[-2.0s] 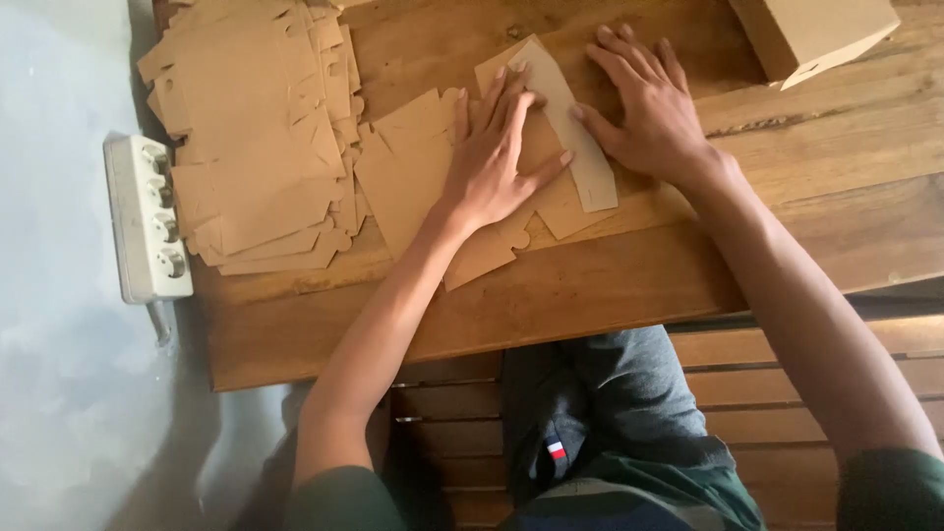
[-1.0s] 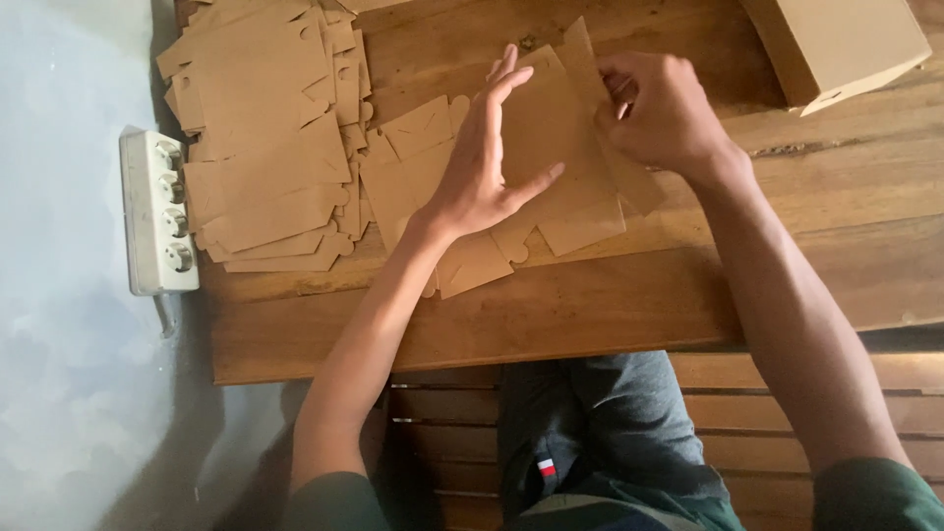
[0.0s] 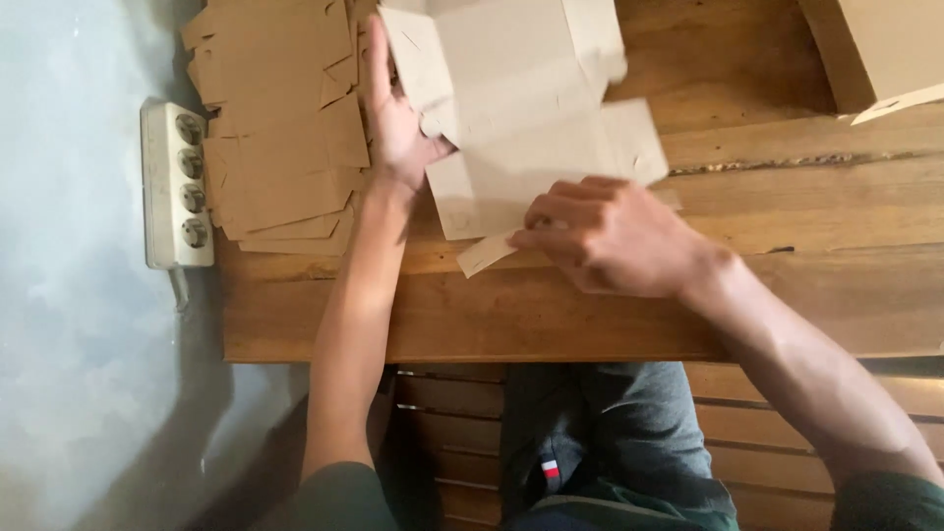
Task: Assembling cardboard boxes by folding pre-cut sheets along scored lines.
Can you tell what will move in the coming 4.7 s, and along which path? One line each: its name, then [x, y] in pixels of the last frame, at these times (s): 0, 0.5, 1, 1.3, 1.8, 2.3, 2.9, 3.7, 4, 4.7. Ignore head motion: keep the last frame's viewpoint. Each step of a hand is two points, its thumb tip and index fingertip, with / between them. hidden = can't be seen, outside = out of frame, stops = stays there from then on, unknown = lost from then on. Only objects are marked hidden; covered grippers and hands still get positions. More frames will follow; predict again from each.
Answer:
pre-cut cardboard box sheet: [528, 118] [524, 128] [521, 132] [524, 137] [533, 140] [544, 150] [549, 160] stops
left hand: [372, 30]/[437, 30] [498, 78]/[490, 28] [602, 227]/[588, 99] [602, 217]/[590, 101] [604, 256]/[574, 90] [612, 274]/[584, 99] [600, 270]/[591, 108] [604, 270]/[589, 111] [604, 268]/[593, 116] [604, 270]/[585, 108]
right hand: [544, 228]/[515, 245] [588, 251]/[546, 242] [648, 232]/[620, 209] [616, 246]/[589, 168] [615, 235]/[573, 84] [617, 265]/[593, 67] [603, 287]/[566, 98] [599, 299]/[554, 119] [614, 270]/[577, 87] [598, 300]/[553, 121]

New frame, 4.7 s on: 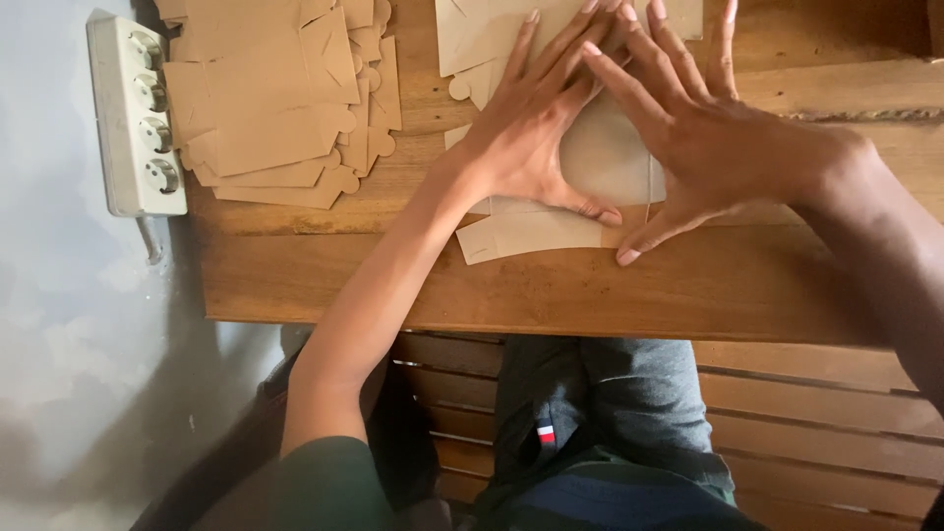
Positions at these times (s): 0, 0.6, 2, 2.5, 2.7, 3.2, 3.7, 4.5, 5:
pre-cut cardboard box sheet: [568, 94] [570, 93] [572, 93] [568, 96] [568, 97] [562, 97] [566, 73] [572, 66] [572, 66]
left hand: [624, 232]/[621, 31] [623, 232]/[635, 39] [627, 231]/[637, 38] [622, 229]/[625, 42] [624, 230]/[627, 41] [466, 260]/[440, 226] [506, 280]/[481, 240] [523, 183]/[501, 87] [534, 230]/[501, 87]
right hand: [618, 269]/[582, 45] [648, 216]/outside [648, 232]/outside [631, 255]/[604, 20] [623, 268]/[593, 37] [619, 263]/[578, 58] [542, 266]/[500, 172] [539, 254]/[527, 192] [539, 253]/[536, 205]

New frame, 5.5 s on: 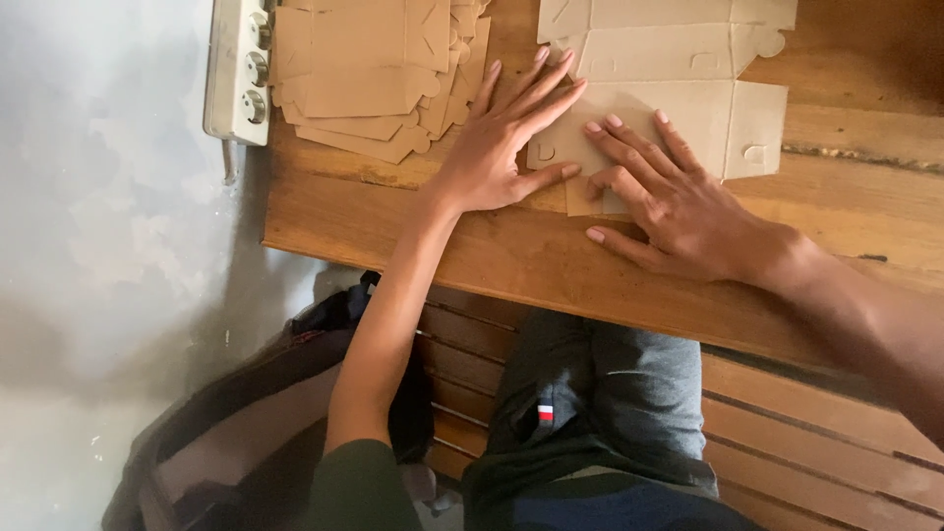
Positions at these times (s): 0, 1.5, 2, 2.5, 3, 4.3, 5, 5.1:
pre-cut cardboard box sheet: [656, 71] [658, 67] [659, 67] [669, 55] [683, 66] [775, 210] [813, 111] [795, 142]
left hand: [581, 169]/[583, 83] [583, 207]/[585, 81] [578, 163]/[587, 86] [579, 214]/[592, 81] [571, 213]/[604, 177] [632, 235]/[625, 232] [743, 234]/[793, 361] [718, 277]/[748, 330]
right hand: [590, 233]/[597, 186] [591, 232]/[597, 187] [591, 235]/[592, 185] [603, 234]/[596, 195] [777, 205]/[723, 182] [897, 11]/outside outside outside

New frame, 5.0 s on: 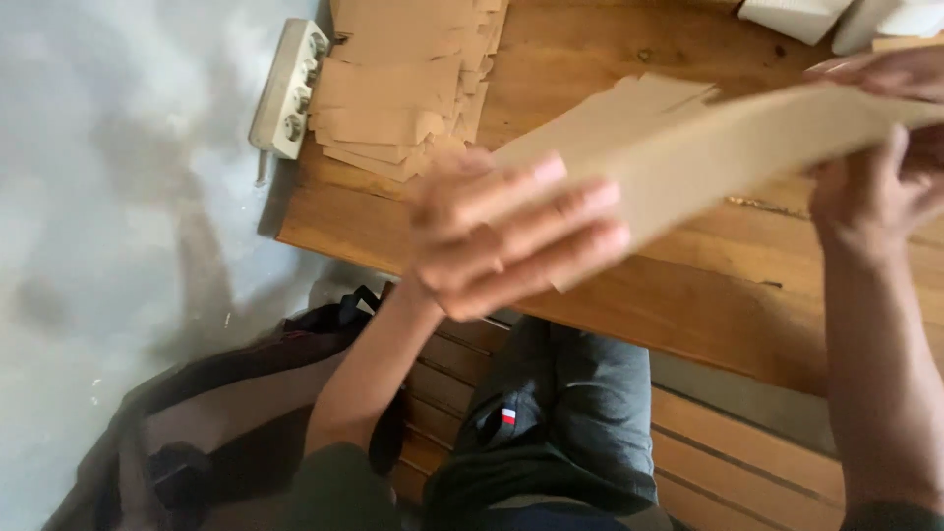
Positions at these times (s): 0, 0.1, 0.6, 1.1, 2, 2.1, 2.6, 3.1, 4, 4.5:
pre-cut cardboard box sheet: [656, 140] [653, 162] [586, 151] [583, 144] [574, 150] [574, 146] [580, 142] [573, 148] [564, 148] [571, 152]
left hand: [605, 203]/[602, 247] [615, 257]/[615, 274] [577, 251]/[591, 241] [570, 219]/[564, 191] [621, 236]/[645, 200] [631, 232]/[663, 195] [623, 245]/[658, 191] [624, 240]/[635, 203] [621, 234]/[638, 194] [601, 248]/[646, 195]
right hand: [878, 102]/[876, 91] [845, 135]/[831, 115] [735, 191]/[686, 182] [685, 178]/[703, 178] [663, 185]/[661, 179] [666, 177]/[668, 166] [666, 165]/[699, 130] [670, 185]/[713, 152] [643, 157]/[663, 100] [678, 182]/[713, 116]

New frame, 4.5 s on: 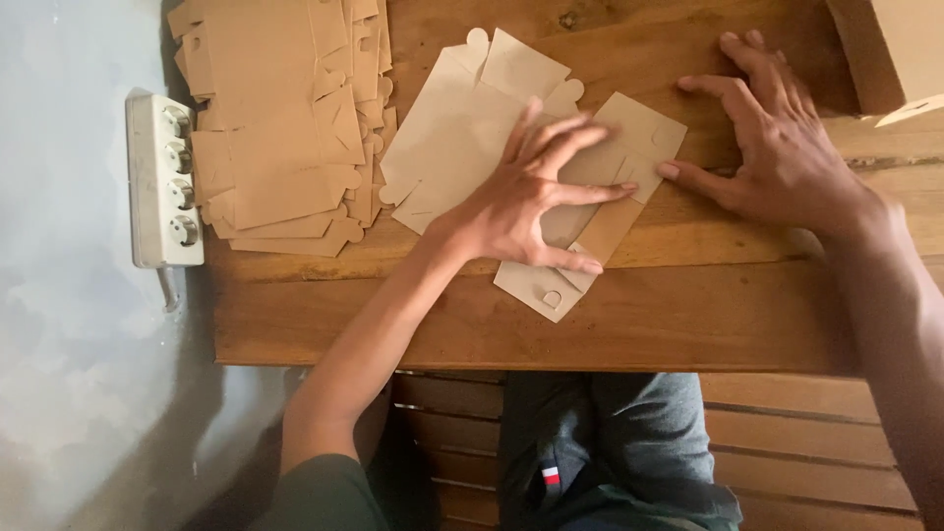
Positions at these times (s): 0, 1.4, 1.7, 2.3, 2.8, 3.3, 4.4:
left hand: [596, 275]/[628, 194] [595, 272]/[630, 175] [594, 272]/[625, 175] stops
right hand: [665, 173]/[684, 79] [675, 177]/[652, 59] [633, 171]/[631, 57] [610, 163]/[615, 61] [658, 181]/[649, 56] [629, 168]/[641, 50] [656, 175]/[663, 56]

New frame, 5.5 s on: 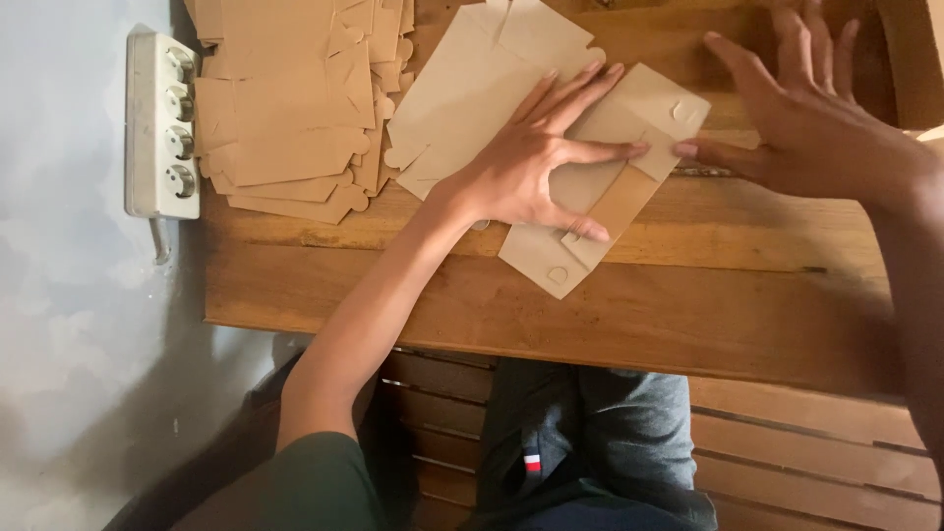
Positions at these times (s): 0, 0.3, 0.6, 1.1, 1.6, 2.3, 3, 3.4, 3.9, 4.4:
pre-cut cardboard box sheet: [534, 136] [520, 114] stops
left hand: [610, 242]/[645, 151] [622, 190]/[627, 94] [619, 183]/[625, 94] [617, 173]/[615, 105] [621, 176]/[629, 97] stops
right hand: [682, 152]/[707, 32] [619, 228]/[623, 69] [613, 216]/[625, 70] [572, 203]/[607, 73] [606, 212]/[653, 60] [576, 211]/[630, 55] [602, 221]/[661, 55] [607, 218]/[676, 46] [564, 197]/[634, 42] [610, 224]/[671, 47]

